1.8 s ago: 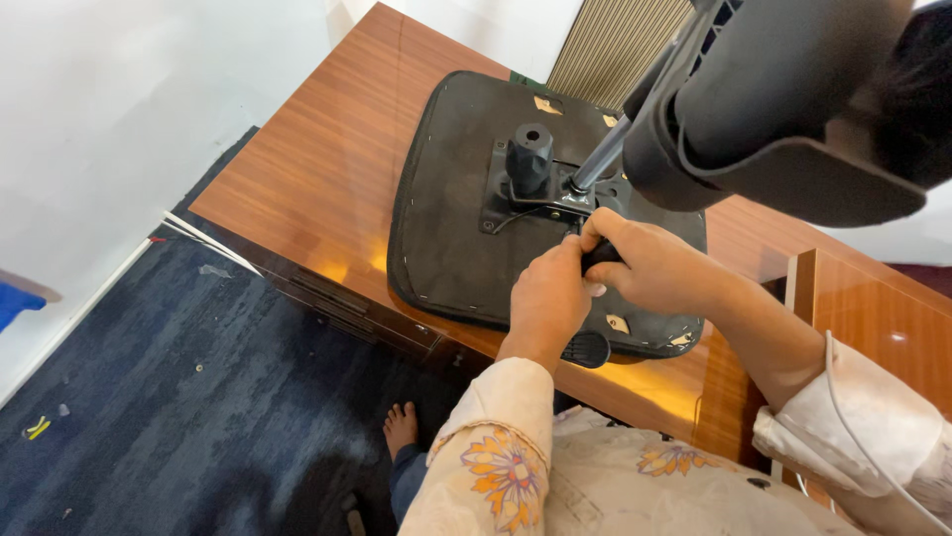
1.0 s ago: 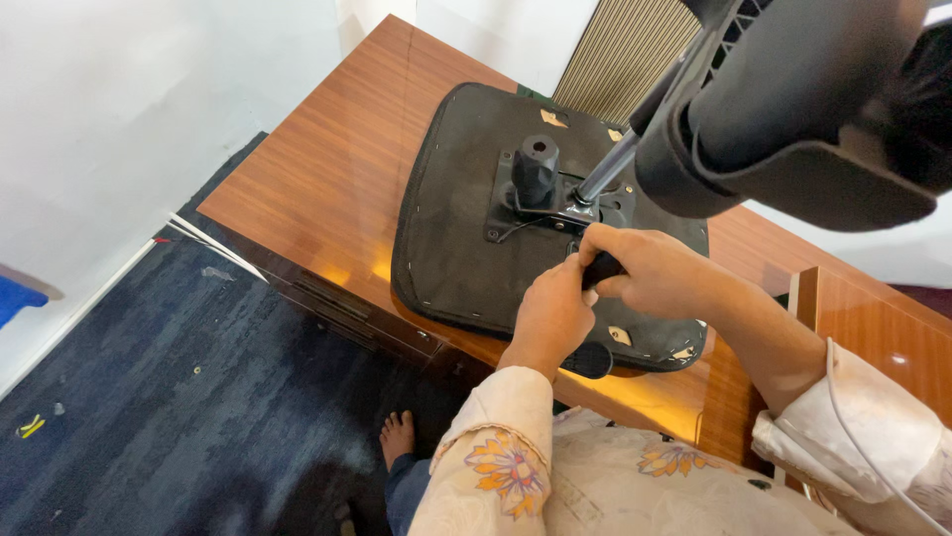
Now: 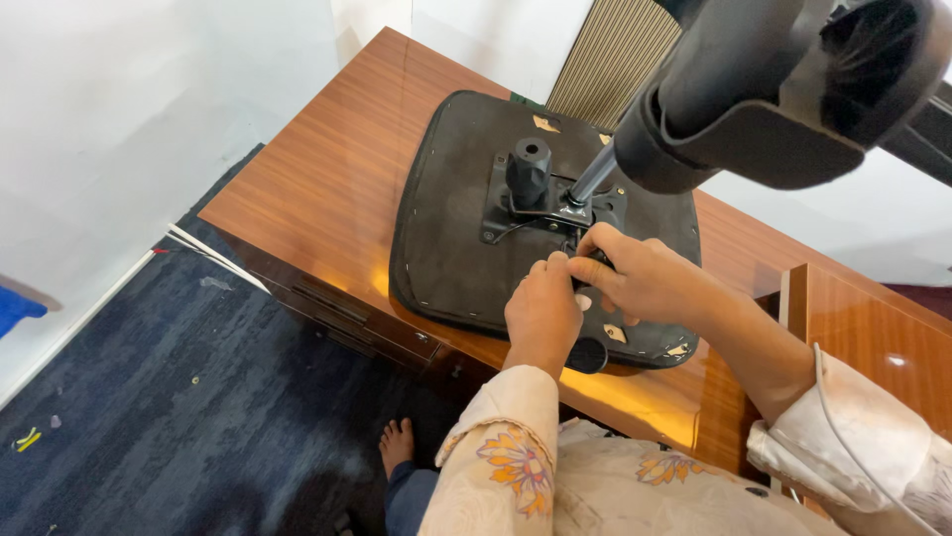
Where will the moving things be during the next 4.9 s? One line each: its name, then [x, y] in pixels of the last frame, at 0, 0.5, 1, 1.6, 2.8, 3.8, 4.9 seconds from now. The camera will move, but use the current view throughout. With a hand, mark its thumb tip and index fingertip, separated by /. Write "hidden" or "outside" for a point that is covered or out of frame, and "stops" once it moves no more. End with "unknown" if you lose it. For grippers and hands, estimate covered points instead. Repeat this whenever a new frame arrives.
right hand: [572, 269]/[589, 264] [582, 273]/[589, 262] [597, 285]/[596, 262] [595, 295]/[585, 265] [591, 289]/[596, 257] [584, 287]/[596, 261] [589, 275]/[601, 269]

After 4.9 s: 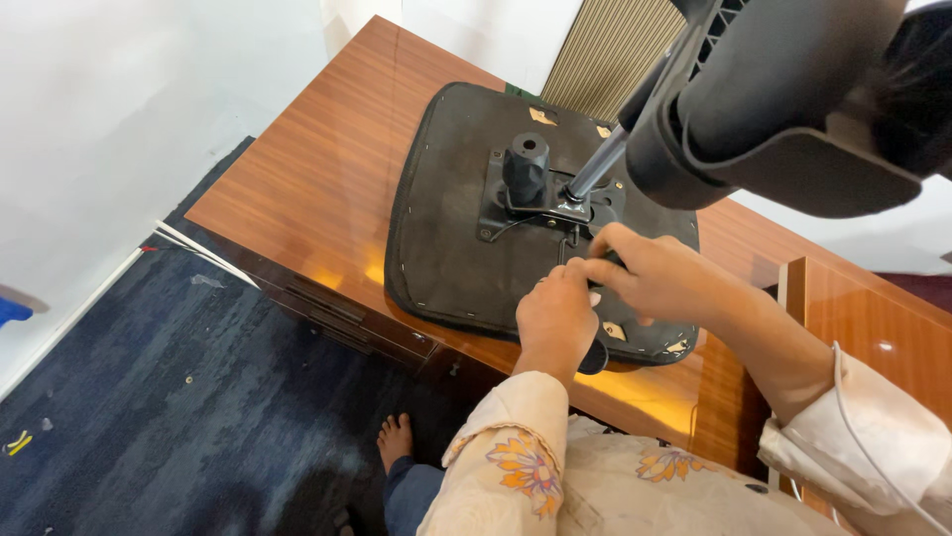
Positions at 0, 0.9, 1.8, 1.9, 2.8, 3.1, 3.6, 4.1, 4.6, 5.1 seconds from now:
black-handled screwdriver: [592, 274] [602, 279] [596, 294] [595, 293] [591, 273] [585, 270] stops
left hand: [594, 295]/[580, 277] [596, 303]/[591, 284] [594, 315]/[581, 294] [594, 313]/[583, 287] [591, 301]/[579, 277] [594, 297]/[568, 273] [592, 292]/[571, 271] [591, 293]/[562, 273] stops
right hand: [590, 273]/[601, 266] [599, 292]/[596, 265] [603, 298]/[609, 277] [598, 297]/[605, 277] [582, 274]/[593, 248] [584, 270]/[603, 247] [581, 254]/[598, 246] [583, 270]/[596, 253] [593, 269]/[596, 255] [582, 265]/[590, 247]

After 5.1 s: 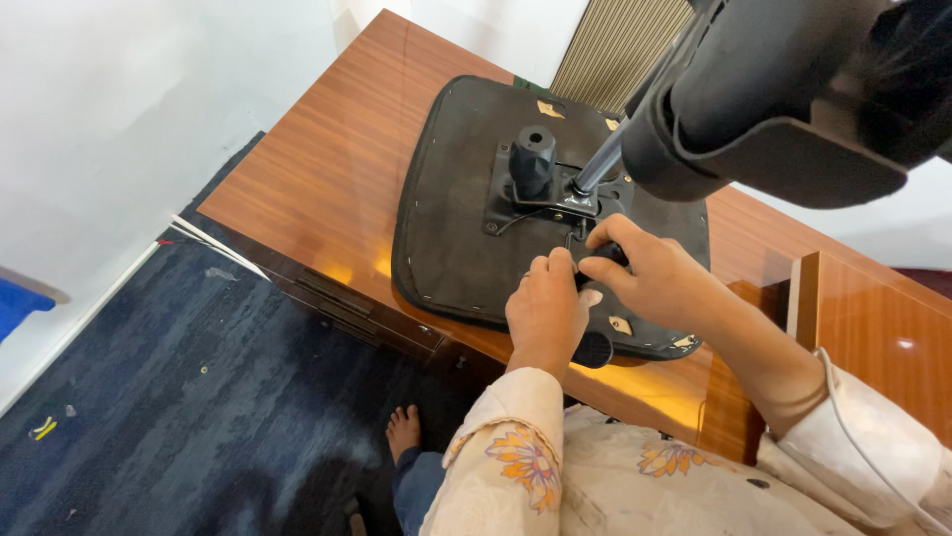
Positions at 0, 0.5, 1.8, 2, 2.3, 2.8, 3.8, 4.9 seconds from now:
left hand: [594, 299]/[564, 274] [597, 295]/[567, 271] [590, 294]/[573, 268] [590, 295]/[571, 269] [589, 290]/[570, 266] [583, 290]/[563, 266] [525, 428]/[522, 422] [527, 427]/[523, 432]

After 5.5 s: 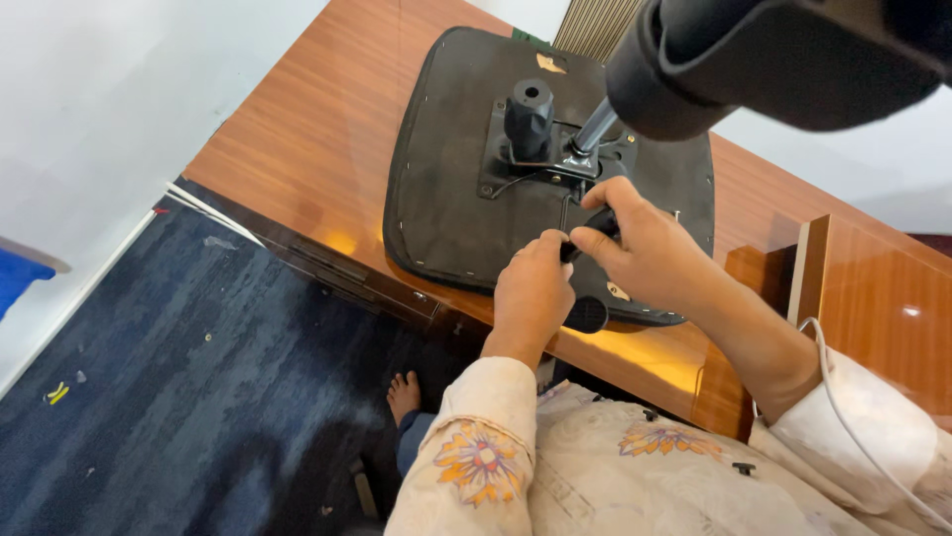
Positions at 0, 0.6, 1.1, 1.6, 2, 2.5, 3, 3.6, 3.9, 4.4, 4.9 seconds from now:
black-handled screwdriver: [574, 246] [584, 239] [582, 234] [586, 224] [587, 237] [590, 242] [591, 239] [594, 240] [589, 244] [602, 247] [593, 244]
left hand: [570, 268]/[563, 242] [576, 262]/[570, 239] [579, 254]/[571, 238] [577, 254]/[567, 234] [584, 261]/[573, 237] [589, 265]/[581, 242] [594, 258]/[573, 236] [594, 258]/[582, 236] [595, 266]/[562, 245] [589, 267]/[580, 242] [588, 264]/[576, 241]
right hand: [578, 237]/[594, 205] [578, 226]/[599, 212] [581, 239]/[589, 209] [577, 235]/[589, 220] [586, 245]/[578, 225] [592, 250]/[584, 236] [586, 241]/[594, 223] [582, 242]/[584, 223] [581, 242]/[603, 220] [595, 240]/[601, 242] [595, 253]/[586, 237]

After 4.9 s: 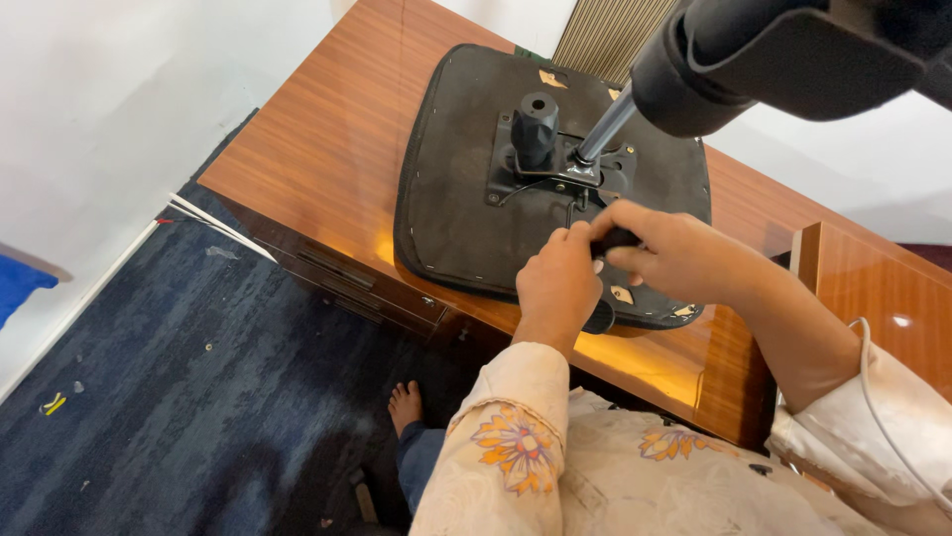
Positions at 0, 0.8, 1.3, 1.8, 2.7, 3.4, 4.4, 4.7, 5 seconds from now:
right hand: [605, 254]/[595, 238] [601, 235]/[611, 229] [602, 230]/[609, 213] [603, 231]/[610, 216] [594, 240]/[596, 228] [592, 242]/[602, 228] [610, 240]/[615, 234] [612, 253]/[604, 226] [608, 230]/[623, 228]

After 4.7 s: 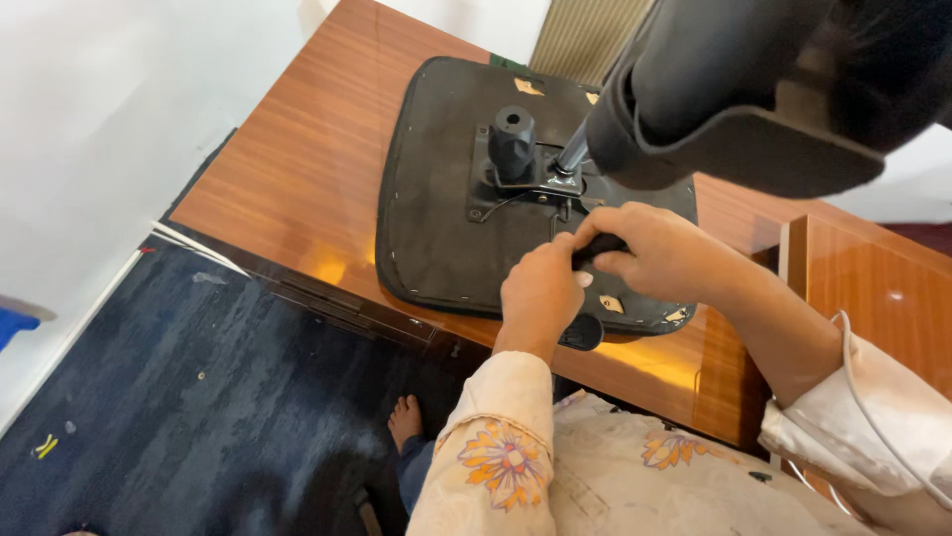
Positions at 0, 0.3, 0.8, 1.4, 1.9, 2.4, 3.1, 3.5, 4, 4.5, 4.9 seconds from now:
left hand: [585, 279]/[573, 252] [588, 280]/[568, 256] [589, 280]/[566, 263] [568, 277]/[553, 257] [578, 267]/[564, 252] [584, 269]/[578, 245] [585, 268]/[564, 248] [582, 264]/[571, 243] [583, 270]/[570, 254] [580, 266]/[568, 246] [585, 265]/[568, 245]
right hand: [588, 264]/[579, 236] [584, 239]/[598, 236] [589, 250]/[601, 236] [574, 258]/[577, 220] [575, 264]/[568, 236] [583, 251]/[578, 236] [580, 253]/[581, 247] [574, 236]/[582, 230] [578, 244]/[584, 238] [574, 237]/[586, 228] [583, 243]/[581, 231]

